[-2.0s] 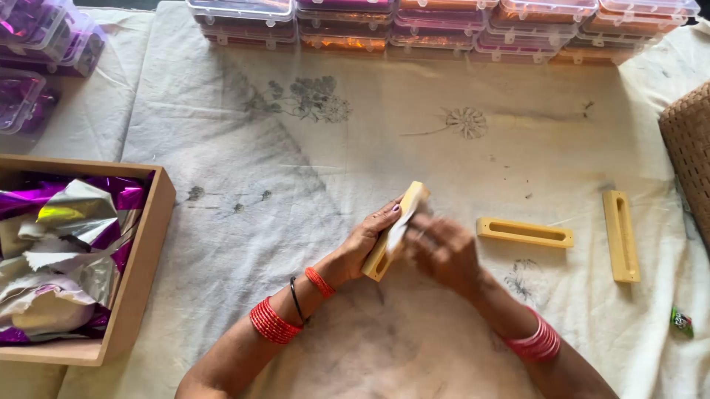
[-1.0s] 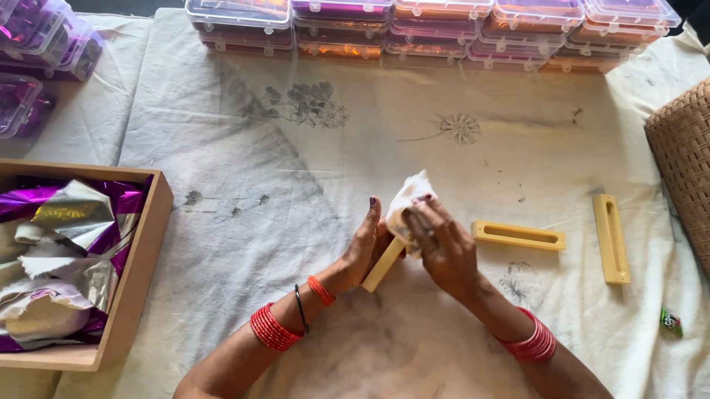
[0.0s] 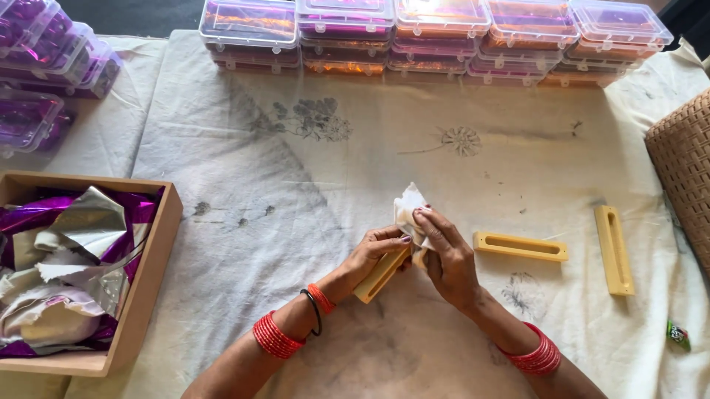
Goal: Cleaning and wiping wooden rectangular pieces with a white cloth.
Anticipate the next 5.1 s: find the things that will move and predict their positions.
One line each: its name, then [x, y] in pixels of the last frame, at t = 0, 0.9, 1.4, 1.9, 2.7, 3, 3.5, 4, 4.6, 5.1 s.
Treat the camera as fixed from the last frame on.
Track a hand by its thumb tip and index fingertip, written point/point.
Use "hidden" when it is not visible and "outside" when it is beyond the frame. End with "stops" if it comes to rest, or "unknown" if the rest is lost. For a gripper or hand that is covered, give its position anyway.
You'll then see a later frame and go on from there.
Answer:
slotted yellow wooden bar: [390, 264] [388, 262] [383, 243] [370, 236] [391, 255] [392, 255] [380, 257] [371, 228] [394, 240] [393, 238]
white cloth: [410, 213] [395, 227] [369, 258] [422, 223] [388, 242] [387, 255] [413, 225] [415, 216] [381, 247] [379, 238]
left hand: [405, 241]/[413, 239] [383, 233]/[398, 234] [381, 222]/[390, 199] [370, 213]/[379, 194] [363, 215]/[410, 217] [364, 215]/[412, 212] [368, 210]/[412, 222] [362, 204]/[375, 190] [386, 226]/[407, 209] [382, 228]/[403, 199]
right hand: [432, 237]/[419, 212] [393, 264]/[387, 244] [374, 284]/[366, 276] [406, 245]/[412, 219] [389, 275]/[383, 262] [393, 278]/[382, 270] [422, 250]/[411, 238] [409, 251]/[403, 224] [401, 264]/[392, 252] [400, 264]/[388, 252]

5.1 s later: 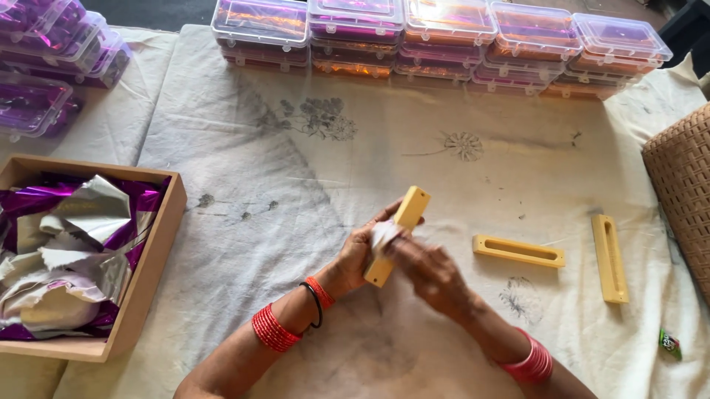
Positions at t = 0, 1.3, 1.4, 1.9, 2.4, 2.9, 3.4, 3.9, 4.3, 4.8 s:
slotted yellow wooden bar: [397, 236] [393, 235] [389, 229] [393, 231] [389, 230] [404, 252] [400, 246] [400, 238] stops
white cloth: [384, 236] [399, 213] [368, 255] [435, 206] [432, 205] [431, 207] [429, 205] [396, 232] [371, 266] [386, 242]
left hand: [386, 226]/[407, 199] [384, 224]/[397, 206] [383, 217]/[397, 196] [386, 217]/[401, 195] [367, 201]/[400, 197] [368, 208]/[420, 215] [360, 207]/[413, 211] [355, 200]/[408, 201] stops
right hand: [403, 263]/[392, 250] [409, 247]/[394, 232] [381, 281]/[368, 274] [454, 216]/[449, 197] [442, 227]/[439, 211] [435, 231]/[430, 220] [431, 234]/[425, 223] [417, 249]/[408, 239] [390, 283]/[377, 271] [411, 264]/[395, 255]

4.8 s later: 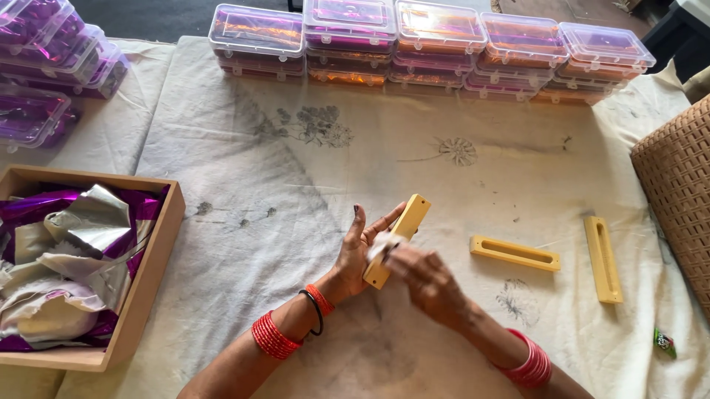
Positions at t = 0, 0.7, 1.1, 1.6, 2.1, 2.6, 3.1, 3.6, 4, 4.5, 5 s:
slotted yellow wooden bar: [397, 242] [397, 240] [397, 250] [395, 251] [381, 233] [389, 240] [391, 252] [396, 251] [395, 247] [394, 246] [386, 239]
white cloth: [384, 246] [370, 270] [408, 219] [434, 207] [421, 226] [386, 262] [414, 215] [412, 231] [391, 249] [380, 264] [431, 223]
left hand: [353, 205]/[404, 206] [355, 205]/[406, 206] [357, 211]/[408, 221] [358, 209]/[409, 215] [376, 221]/[388, 204] [381, 225]/[400, 214] [389, 234]/[404, 224] [391, 235]/[407, 223] [387, 236]/[403, 221] [389, 230]/[406, 220] [379, 219]/[399, 212]
right hand: [409, 268]/[393, 259] [394, 289]/[375, 281] [424, 248]/[413, 234] [436, 233]/[425, 217] [406, 257]/[418, 219] [394, 289]/[386, 276] [419, 254]/[405, 240] [423, 247]/[416, 228] [416, 260]/[402, 248] [405, 275]/[388, 262] [447, 233]/[437, 222]

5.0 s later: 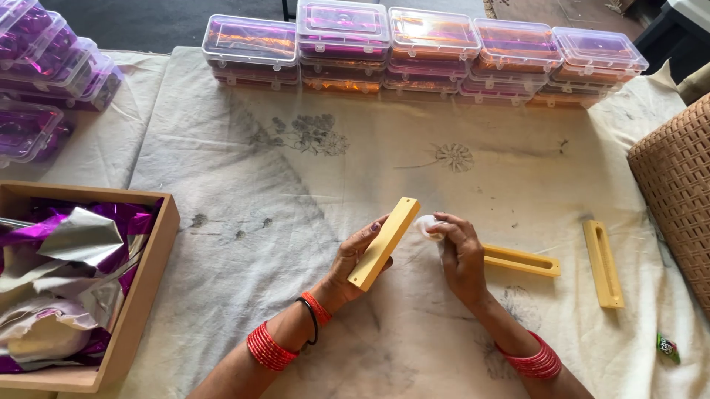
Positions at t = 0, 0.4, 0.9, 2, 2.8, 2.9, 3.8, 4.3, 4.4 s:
slotted yellow wooden bar: [384, 244] [380, 242] [376, 242] [400, 281] [393, 257] [393, 258] [394, 268] [393, 264] [392, 259]
white cloth: [428, 227] [419, 222] [412, 243] [426, 236] [385, 284] [382, 291] [419, 245] [432, 232] [441, 234]
left hand: [376, 224]/[396, 217] [380, 235]/[392, 213] [367, 230]/[395, 213] [403, 252]/[420, 245] [384, 239]/[401, 231] [385, 239]/[403, 232] [391, 246]/[410, 239] [394, 244]/[410, 236] [387, 239]/[404, 232]
right hand: [445, 237]/[434, 226] [415, 261]/[417, 225] [414, 256]/[412, 244] [434, 247]/[425, 229] [383, 309]/[370, 308] [379, 319]/[362, 315] [412, 265]/[401, 262] [435, 242]/[427, 234] [447, 237]/[441, 227]

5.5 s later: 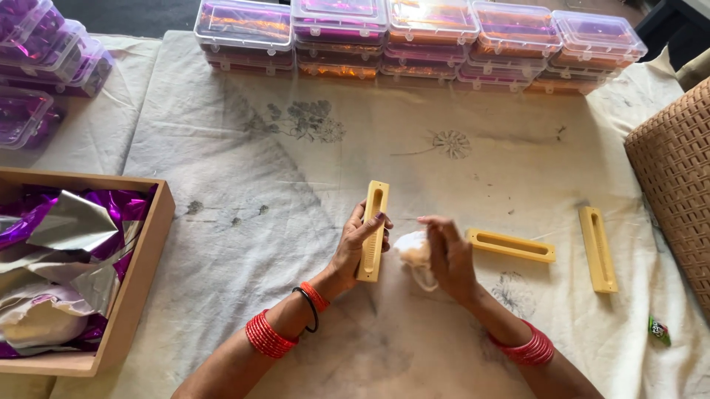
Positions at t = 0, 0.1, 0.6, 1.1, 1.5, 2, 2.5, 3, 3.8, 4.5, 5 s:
slotted yellow wooden bar: [373, 232] [373, 230] [361, 226] [358, 245] [349, 238] [357, 243] [338, 293] [338, 293] [338, 293] [364, 246] [397, 219]
white cloth: [416, 255] [423, 245] [410, 230] [406, 268] [408, 274] [420, 261] [425, 263] [413, 252] [407, 267] [455, 209] [391, 233]
left hand: [382, 215]/[383, 201] [389, 220]/[381, 197] [368, 213]/[345, 171] [352, 201]/[365, 184] [353, 199]/[350, 181] [366, 232]/[363, 192] [360, 207]/[389, 205] [374, 224]/[373, 197] [366, 229]/[359, 236] [370, 242]/[352, 226] [386, 202]/[405, 211]
right hand: [426, 236]/[418, 231] [440, 221]/[433, 217] [412, 246]/[427, 205] [424, 228]/[426, 206] [429, 270]/[418, 225] [468, 234]/[463, 228] [467, 238]/[468, 229] [481, 232]/[484, 212] [452, 267]/[460, 242] [506, 183]/[490, 177] [413, 254]/[409, 230]

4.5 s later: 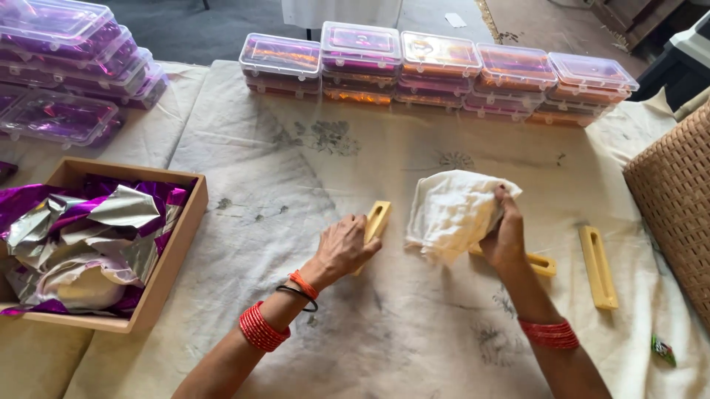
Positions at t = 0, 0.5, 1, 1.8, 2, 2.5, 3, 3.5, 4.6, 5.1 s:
slotted yellow wooden bar: [369, 236] [400, 216] [399, 203] [415, 224] [413, 224] [415, 231] [413, 234] [409, 232] [407, 219] [404, 212]
white cloth: [455, 213] [394, 230] [391, 240] [429, 217] [431, 213] [441, 218] [438, 221] [435, 220] [422, 216] [400, 238]
left hand: [375, 240]/[360, 226] [392, 206]/[410, 215] [403, 208]/[419, 196] [409, 228]/[426, 214] [409, 227]/[424, 213] [411, 230]/[428, 218] [414, 231]/[428, 220] [409, 222]/[420, 226] [401, 217]/[416, 215] [394, 209]/[414, 214]
right hand: [501, 189]/[487, 184] [415, 250]/[411, 228] [401, 253]/[393, 243] [428, 236]/[430, 220] [433, 231]/[431, 215] [446, 227]/[442, 215] [439, 227]/[436, 215] [431, 239]/[431, 225] [413, 231]/[409, 219] [417, 240]/[421, 228]

